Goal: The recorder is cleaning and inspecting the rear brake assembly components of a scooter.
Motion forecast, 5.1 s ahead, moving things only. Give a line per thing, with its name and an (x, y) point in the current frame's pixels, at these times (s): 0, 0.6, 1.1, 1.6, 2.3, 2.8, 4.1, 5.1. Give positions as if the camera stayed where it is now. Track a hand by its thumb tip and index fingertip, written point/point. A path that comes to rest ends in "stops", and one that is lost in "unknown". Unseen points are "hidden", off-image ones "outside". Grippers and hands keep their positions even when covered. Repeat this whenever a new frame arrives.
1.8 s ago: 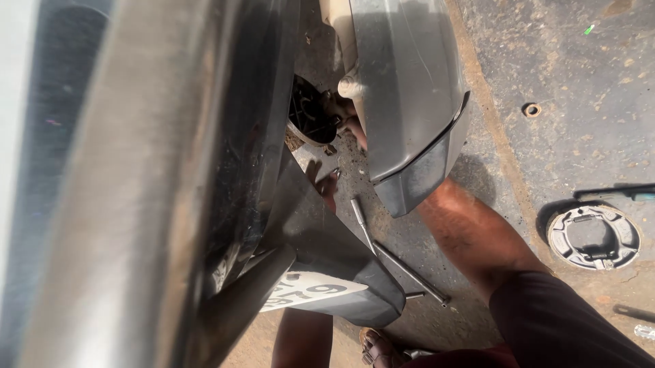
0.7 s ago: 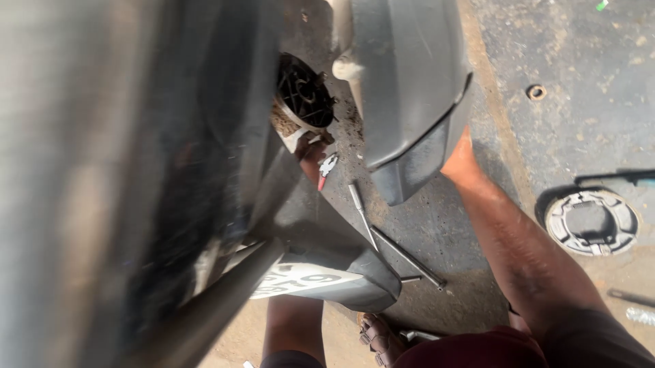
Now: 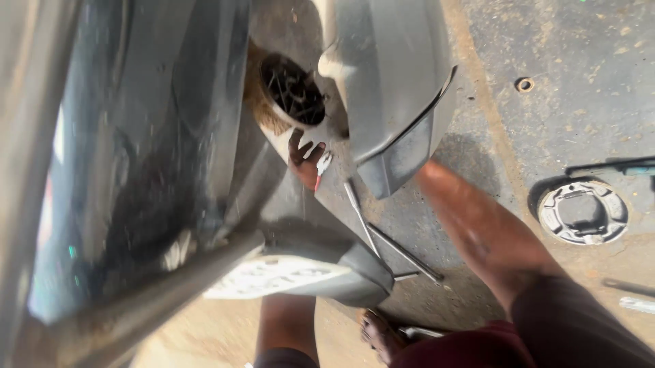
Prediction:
dirty beige cloth rag: hidden (468, 114) (339, 78) (306, 71) (302, 49) (298, 57) (296, 49) hidden
left hand: (326, 148)/(304, 133) (312, 147)/(307, 122) (328, 134)/(331, 129) (322, 133)/(319, 129) (316, 133)/(314, 127) stops
right hand: (461, 94)/(454, 80) (463, 127)/(460, 119) (343, 94)/(333, 87) (308, 94)/(305, 89) (301, 74)/(297, 58) (292, 68)/(303, 58) (299, 37)/(298, 47) (302, 52)/(316, 55)

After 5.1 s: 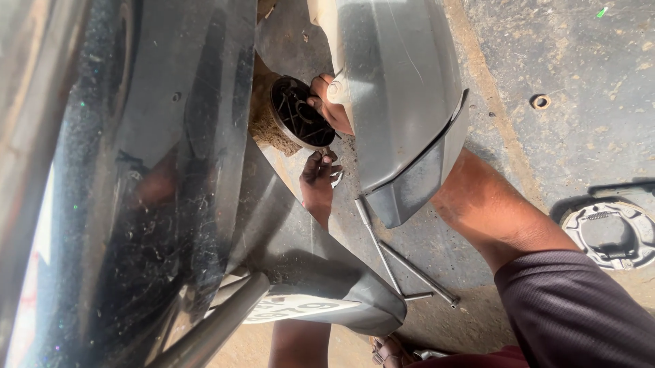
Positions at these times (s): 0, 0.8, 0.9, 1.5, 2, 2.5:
right hand: (320, 95)/(334, 97) (311, 99)/(328, 98) (310, 98)/(328, 97) (310, 93)/(326, 94) (324, 94)/(340, 99) (370, 125)/(371, 120)

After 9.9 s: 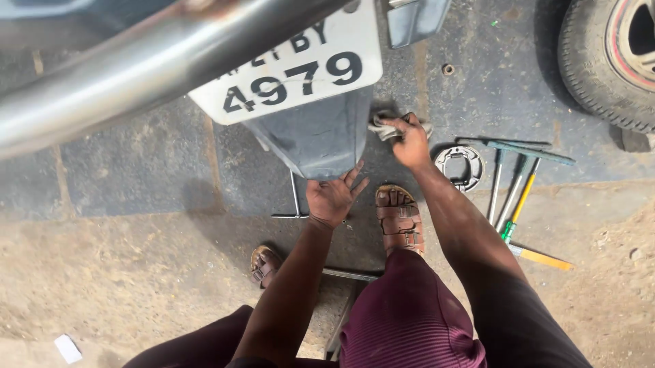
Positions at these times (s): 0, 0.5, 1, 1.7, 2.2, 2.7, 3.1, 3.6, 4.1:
dirty beige cloth rag: (394, 126) (408, 123) (384, 144) (347, 210) (381, 161) (371, 173) (385, 164) (381, 159) (344, 212)
left hand: (311, 169)/(341, 151) (325, 164)/(387, 145) (321, 173)/(375, 162) (339, 176)/(338, 182) (370, 172)/(376, 160) (402, 199)/(371, 156) (402, 194)/(367, 148) (410, 223)/(394, 175) (342, 189)/(340, 188)
right hand: (398, 144)/(384, 118) (404, 130)/(402, 105) (374, 159)/(372, 137) (353, 225)/(336, 197) (374, 149)/(369, 136) (356, 179)/(356, 155) (379, 151)/(371, 148) (373, 157)/(381, 156) (350, 233)/(349, 211)

